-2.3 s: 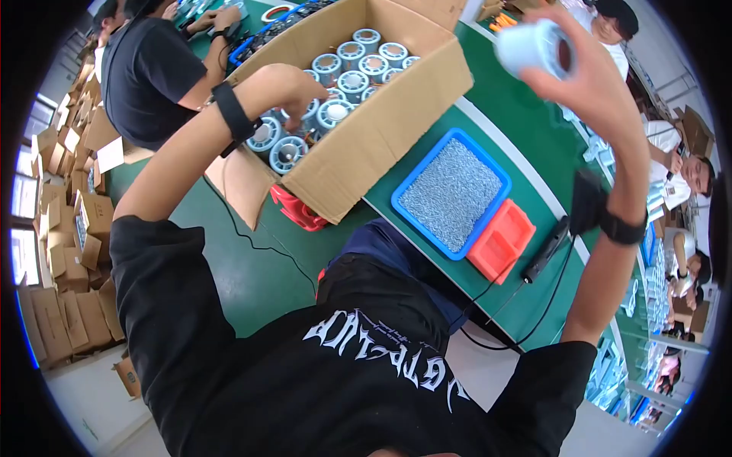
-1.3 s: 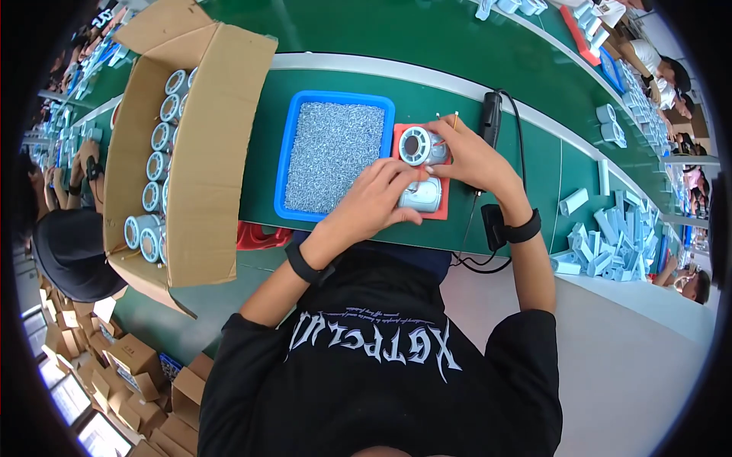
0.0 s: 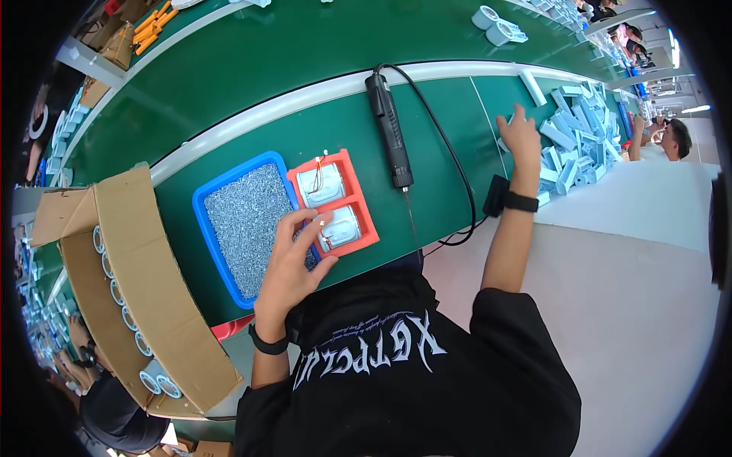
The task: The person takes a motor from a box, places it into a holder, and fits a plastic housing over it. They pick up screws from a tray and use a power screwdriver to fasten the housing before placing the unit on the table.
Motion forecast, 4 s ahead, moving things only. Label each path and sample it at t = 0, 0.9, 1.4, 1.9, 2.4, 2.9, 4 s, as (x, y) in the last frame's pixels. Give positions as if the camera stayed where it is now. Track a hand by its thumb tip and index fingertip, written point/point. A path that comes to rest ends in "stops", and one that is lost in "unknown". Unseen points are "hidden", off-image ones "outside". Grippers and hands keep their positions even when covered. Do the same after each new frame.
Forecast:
long light blue plastic housing: (508, 141) (356, 150) (334, 184) (324, 193) (302, 190) (291, 200) (313, 192)
long light blue plastic housing: (532, 88) (532, 88) (532, 88) (532, 88) (532, 88) (532, 88) (519, 82)
left hand: (332, 257)/(330, 221) (329, 190)/(331, 181) (332, 195)/(334, 186) (319, 199)/(304, 170) (329, 203)/(313, 172) (335, 200)/(314, 172) (336, 254)/(337, 240)
right hand: (497, 118)/(516, 104) (384, 156)/(373, 110) (348, 209)/(347, 160) (334, 202)/(322, 177) (336, 192)/(320, 171) (332, 192)/(318, 175) (514, 85)/(526, 72)

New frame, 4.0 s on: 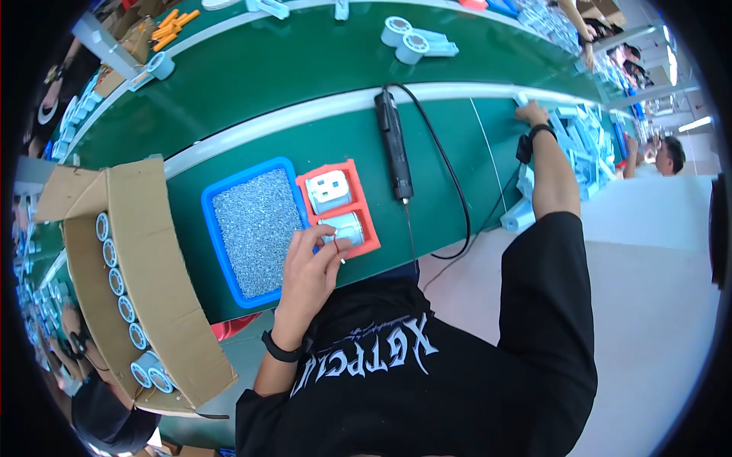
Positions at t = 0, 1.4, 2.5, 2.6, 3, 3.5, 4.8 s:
long light blue plastic housing: (524, 105) (387, 250) (374, 253) (376, 249) (379, 245) (393, 223) (346, 250)
left hand: (340, 256)/(343, 242) (350, 243)/(353, 234) (348, 242)/(355, 234) (348, 243)/(355, 235) (351, 244)/(353, 238) (359, 242)/(356, 237) (346, 241)/(343, 221)
right hand: (520, 108)/(532, 95) (387, 281)/(392, 234) (378, 278)/(377, 229) (381, 274)/(381, 222) (384, 267)/(391, 212) (411, 231)/(415, 187) (369, 256)/(355, 211)

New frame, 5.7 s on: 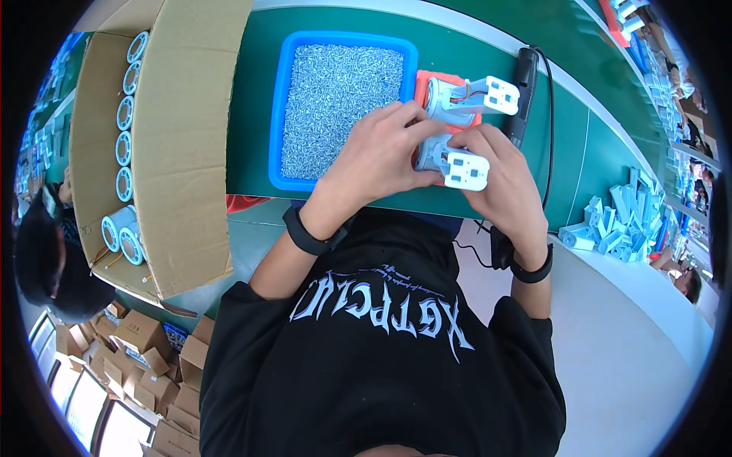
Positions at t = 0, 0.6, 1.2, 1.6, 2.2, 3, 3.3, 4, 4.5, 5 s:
long light blue plastic housing: (457, 167) (474, 172) stops
black power screwdriver: (522, 95) (522, 95) (658, 199) (686, 298) (659, 264) (647, 257) (624, 256) (609, 244) (610, 227) (611, 244)
left hand: (435, 174)/(441, 132) (438, 177)/(438, 141) (380, 153)/(378, 150) (379, 141)/(378, 138) (427, 160)/(433, 149) (451, 173)/(459, 165) (383, 152)/(388, 140) (387, 145)/(397, 137) (437, 160)/(448, 151) (439, 161)/(449, 150)
right hand: (457, 177)/(456, 148) (494, 157)/(507, 127) (672, 224)/(677, 181) unknown

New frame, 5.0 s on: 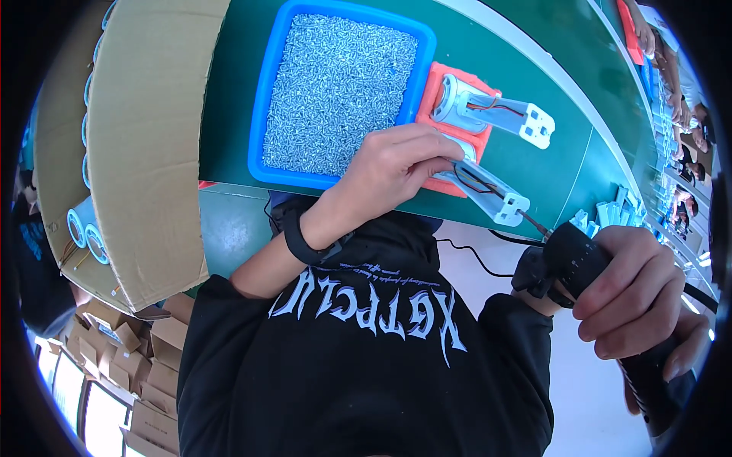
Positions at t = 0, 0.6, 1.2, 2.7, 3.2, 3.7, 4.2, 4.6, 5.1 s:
black power screwdriver: (615, 308) (639, 308) (638, 299) (624, 282) (635, 289) (631, 288) (618, 308) (609, 314) (608, 325)
left hand: (440, 162)/(454, 153) (445, 168)/(455, 161) (447, 183)/(457, 175) (435, 158)/(442, 149) (442, 171)/(450, 164) (439, 176)/(452, 171) (375, 156)/(382, 144) (387, 141)/(395, 133) (439, 159)/(449, 156)
right hand: (615, 400)/(651, 380) (643, 397)/(680, 363) (649, 386)/(681, 348) (624, 377)/(686, 328) (649, 377)/(680, 340) (649, 379)/(679, 340) (613, 393)/(638, 368) (605, 390)/(650, 388) (604, 412)/(648, 400)

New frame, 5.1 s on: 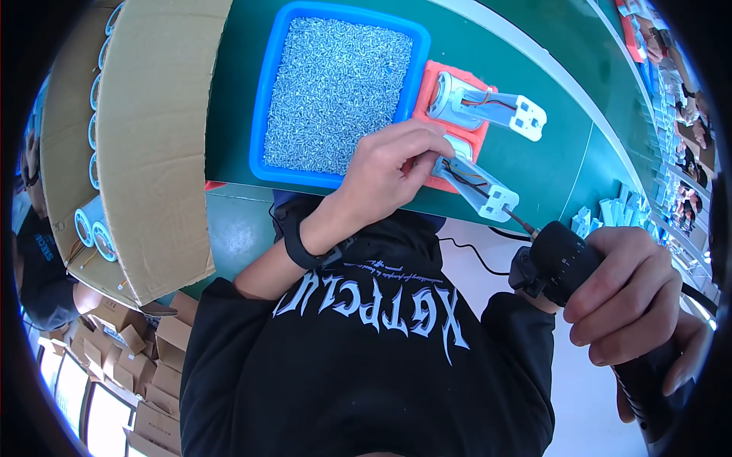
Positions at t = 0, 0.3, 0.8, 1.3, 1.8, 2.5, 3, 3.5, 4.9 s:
black power screwdriver: (606, 311) (604, 308) (671, 326) (678, 301) (677, 238) (672, 252) (670, 224) (662, 218) (670, 235)
left hand: (435, 154)/(445, 151) (439, 155)/(449, 151) (434, 140)/(448, 134) (457, 107)/(466, 97) (471, 112)/(484, 99) (469, 123)/(481, 113) (386, 136)/(386, 128) (455, 120)/(459, 113) (425, 111)/(438, 90)
right hand: (607, 402)/(650, 386) (611, 399)/(653, 372) (654, 406)/(672, 376) unknown

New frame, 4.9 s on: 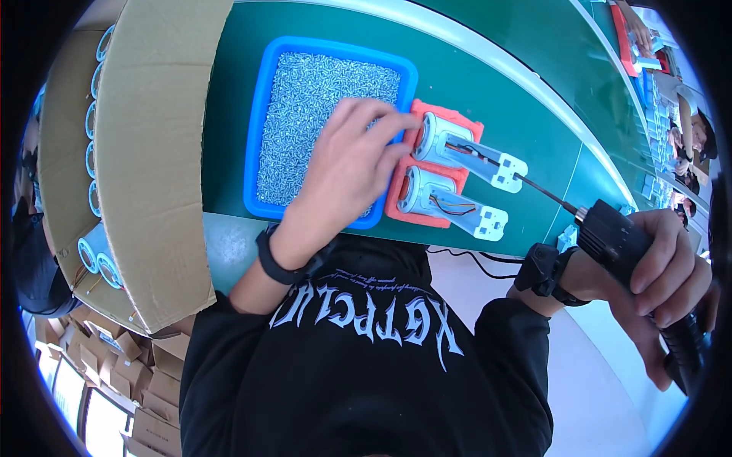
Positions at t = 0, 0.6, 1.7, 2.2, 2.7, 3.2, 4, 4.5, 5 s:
black power screwdriver: (643, 279) (632, 270) (630, 250) (649, 268) (651, 268) (641, 270) (616, 286) (630, 304) (526, 141)
left hand: (405, 150)/(418, 131) (373, 154)/(372, 152) (436, 152)/(438, 136) (429, 148)/(434, 139) (435, 161)/(454, 157) (435, 154)/(454, 135) (440, 167)/(458, 138) (440, 165)/(457, 140) (423, 208)/(444, 178)
right hand: (651, 391)/(691, 331) (621, 412)/(693, 325) (636, 379)/(680, 322) (658, 384)/(696, 317) (673, 361)/(695, 305) (658, 380)/(689, 315) (618, 407)/(669, 350) (635, 403)/(677, 362) (516, 143)/(516, 122)

